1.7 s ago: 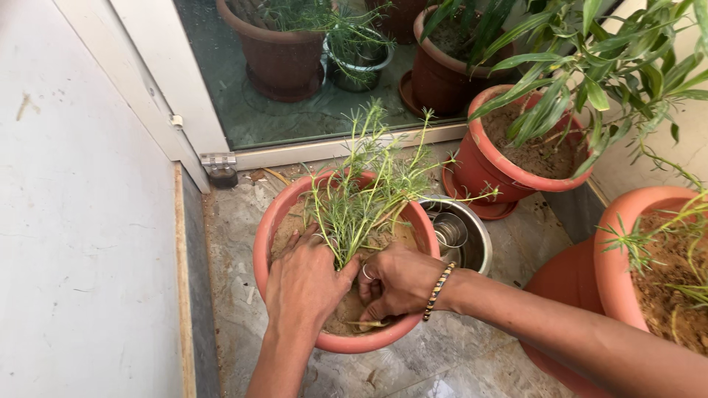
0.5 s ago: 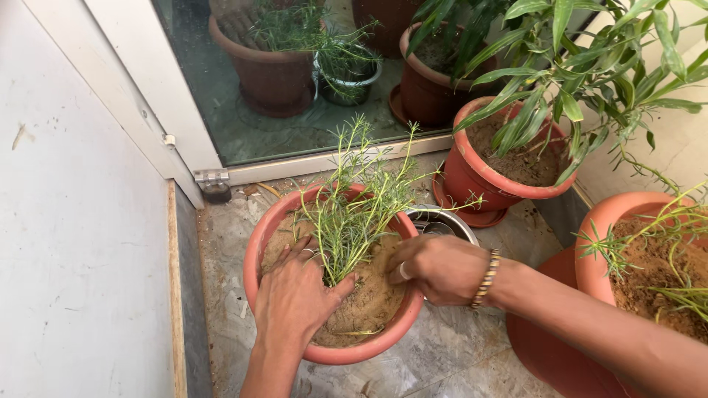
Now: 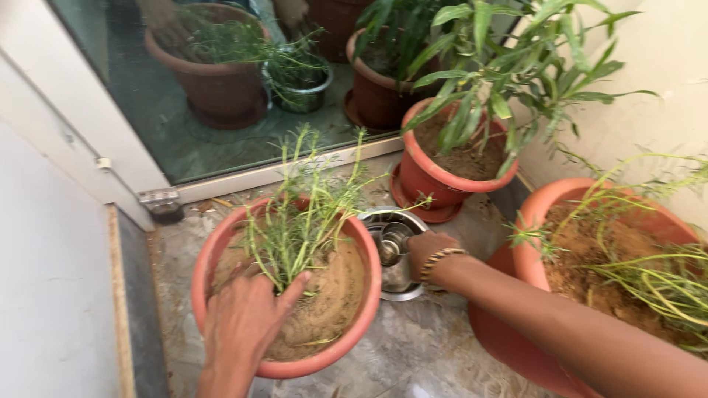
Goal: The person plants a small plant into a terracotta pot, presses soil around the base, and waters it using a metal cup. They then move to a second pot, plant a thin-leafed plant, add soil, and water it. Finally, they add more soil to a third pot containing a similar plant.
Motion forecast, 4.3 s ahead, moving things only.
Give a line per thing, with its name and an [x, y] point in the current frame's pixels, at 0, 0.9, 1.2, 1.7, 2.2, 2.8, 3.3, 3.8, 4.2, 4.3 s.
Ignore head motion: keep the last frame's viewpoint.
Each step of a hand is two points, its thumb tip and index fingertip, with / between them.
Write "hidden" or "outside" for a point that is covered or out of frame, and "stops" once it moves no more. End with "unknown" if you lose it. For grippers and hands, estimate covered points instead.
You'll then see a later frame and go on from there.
small steel cup: [389, 245] [399, 239] [421, 210] [375, 259] [339, 255] [361, 226] [389, 251] [384, 247] [380, 260] [380, 260]
left hand: [307, 276]/[275, 293] [306, 269]/[277, 281] [309, 270]/[280, 271] [305, 270]/[276, 277] [305, 273]/[276, 284] [305, 272]/[281, 276] [305, 282]/[281, 275] [306, 300]/[279, 269] [299, 289]/[276, 277] [298, 287]/[278, 273]
right hand: [420, 270]/[416, 254] [400, 240]/[413, 237] [428, 218]/[450, 211] [408, 290]/[417, 254] [376, 286]/[378, 251] [380, 248]/[410, 224] [393, 264]/[409, 254] [389, 257]/[400, 256] [396, 249]/[398, 246] [382, 282]/[371, 274]

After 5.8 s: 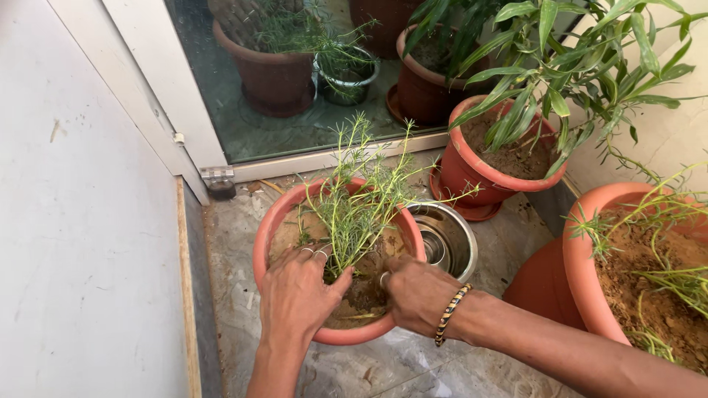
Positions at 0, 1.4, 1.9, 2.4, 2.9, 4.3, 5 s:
bunch of thin-leafed plant stems: [354, 216] [340, 211] stops
left hand: [349, 268]/[328, 256] [302, 261]/[301, 234] [303, 267]/[305, 246] [308, 265]/[304, 242] [346, 273]/[322, 233] [286, 272]/[294, 247] [282, 265]/[275, 255]
right hand: [401, 303]/[402, 293] [398, 315]/[354, 308] [393, 303]/[358, 296] [416, 275]/[399, 282] [409, 282]/[397, 282] [320, 252]/[317, 227] [315, 270]/[298, 224]

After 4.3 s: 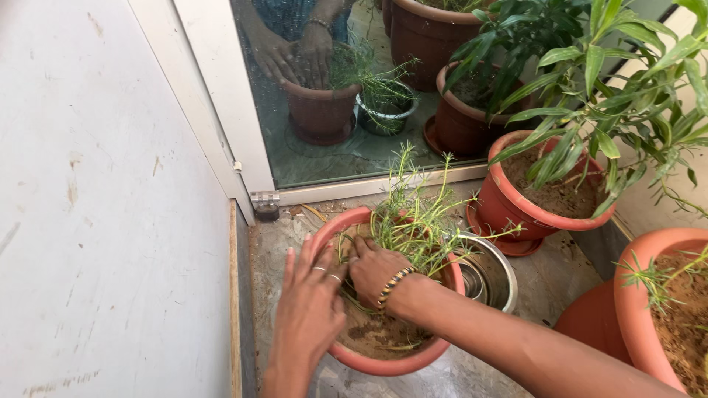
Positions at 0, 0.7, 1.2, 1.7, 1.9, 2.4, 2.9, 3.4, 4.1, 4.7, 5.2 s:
left hand: [331, 296]/[338, 272] [328, 288]/[321, 279] [319, 297]/[316, 262] [316, 305]/[317, 276] [319, 312]/[313, 267] [332, 307]/[324, 292] [315, 234]/[306, 232] [269, 224]/[257, 216] [313, 261]/[305, 243] [315, 258]/[310, 237] [314, 260]/[314, 237]
right hand: [360, 277]/[358, 253] [355, 295]/[340, 249] [349, 282]/[343, 235] [362, 307]/[334, 285] [351, 293]/[329, 266] [373, 277]/[343, 264] [423, 205]/[386, 192] [375, 274]/[337, 261] [366, 350]/[332, 312] [337, 304]/[330, 258] [363, 344]/[339, 317]

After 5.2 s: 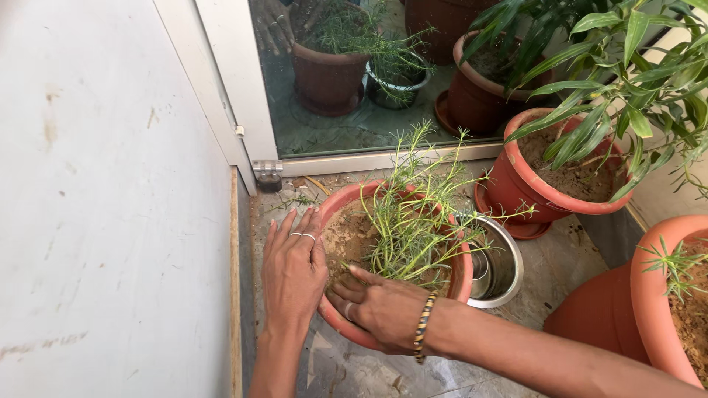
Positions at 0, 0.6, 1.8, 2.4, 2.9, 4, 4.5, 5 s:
bunch of thin-leafed plant stems: [412, 223] [412, 223] [435, 213] [431, 200] [402, 194] [375, 204] [377, 207] [381, 205]
left hand: [314, 237]/[314, 212] [315, 263]/[323, 220] [395, 246]/[338, 195] [419, 252]/[364, 190] [377, 220]/[365, 214] [360, 220]/[343, 214] [364, 221]/[349, 212] [374, 218]/[355, 218]
right hand: [363, 325]/[338, 297] [389, 329]/[389, 325] [449, 278]/[435, 239] [425, 258]/[400, 220] [457, 245]/[428, 236] [402, 298]/[381, 257] [411, 289]/[383, 261] [434, 288]/[435, 274]

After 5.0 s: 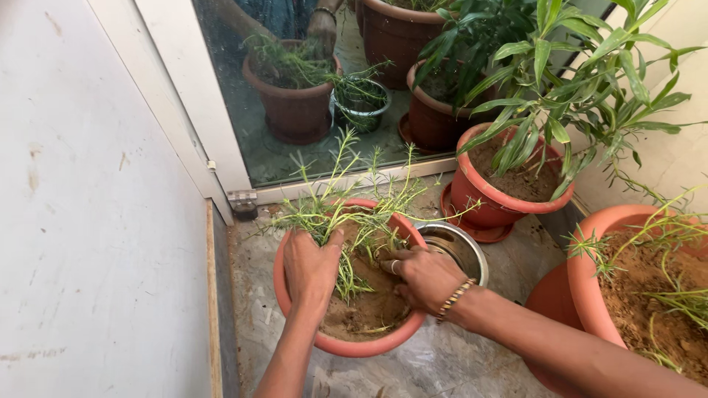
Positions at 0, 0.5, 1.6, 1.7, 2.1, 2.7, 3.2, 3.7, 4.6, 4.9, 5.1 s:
small steel cup: [440, 267] [440, 267] [440, 267] [440, 267] [440, 267] [434, 260] [471, 222] [353, 303] [323, 277] [326, 249] [335, 232]
bunch of thin-leafed plant stems: [337, 219] [348, 220] [361, 222] [363, 225] [386, 226] stops
left hand: [339, 232]/[323, 234] [362, 231]/[337, 227] [376, 244]/[319, 209] [388, 261]/[325, 210] [381, 297]/[330, 214] [332, 280]/[313, 220] [304, 283]/[289, 240] [290, 289]/[290, 258] [285, 288]/[293, 257] [291, 284]/[291, 253] [295, 276]/[293, 246]
right hand: [403, 293]/[403, 280] [403, 291]/[391, 285] [416, 270]/[414, 264] [425, 279]/[419, 273] [460, 290]/[452, 275] [439, 274]/[448, 269] [474, 236]/[496, 228] [384, 326]/[388, 289] [338, 288]/[343, 263] [324, 263]/[338, 236] [340, 248]/[367, 224]

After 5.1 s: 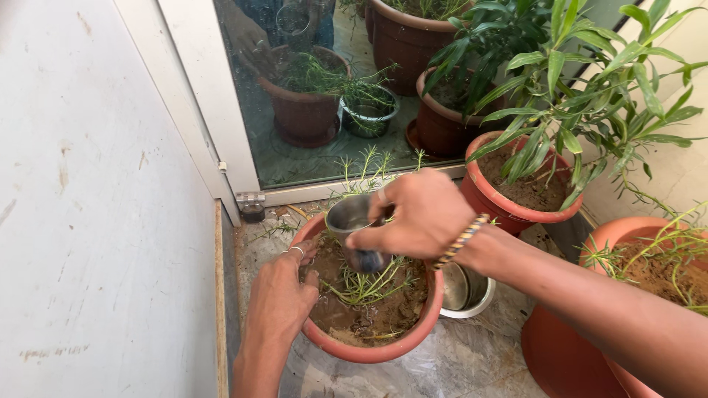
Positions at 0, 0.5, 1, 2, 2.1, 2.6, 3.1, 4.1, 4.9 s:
small steel cup: [357, 230] [504, 240] [454, 275] [473, 283] stops
left hand: [310, 273]/[308, 244] [382, 252]/[381, 226] [441, 255]/[439, 222] [469, 265]/[479, 251] [484, 260]/[498, 248] [574, 299]/[567, 288] [646, 317]/[613, 298] [591, 319]/[592, 293] [594, 312]/[592, 290]
right hand: [358, 247]/[383, 225] [497, 249]/[524, 248] [450, 293]/[470, 276] [484, 293]/[484, 288] [512, 289]/[499, 277] [693, 390]/[656, 367] [645, 369]/[612, 333] [602, 344]/[611, 301] [596, 321]/[608, 275]

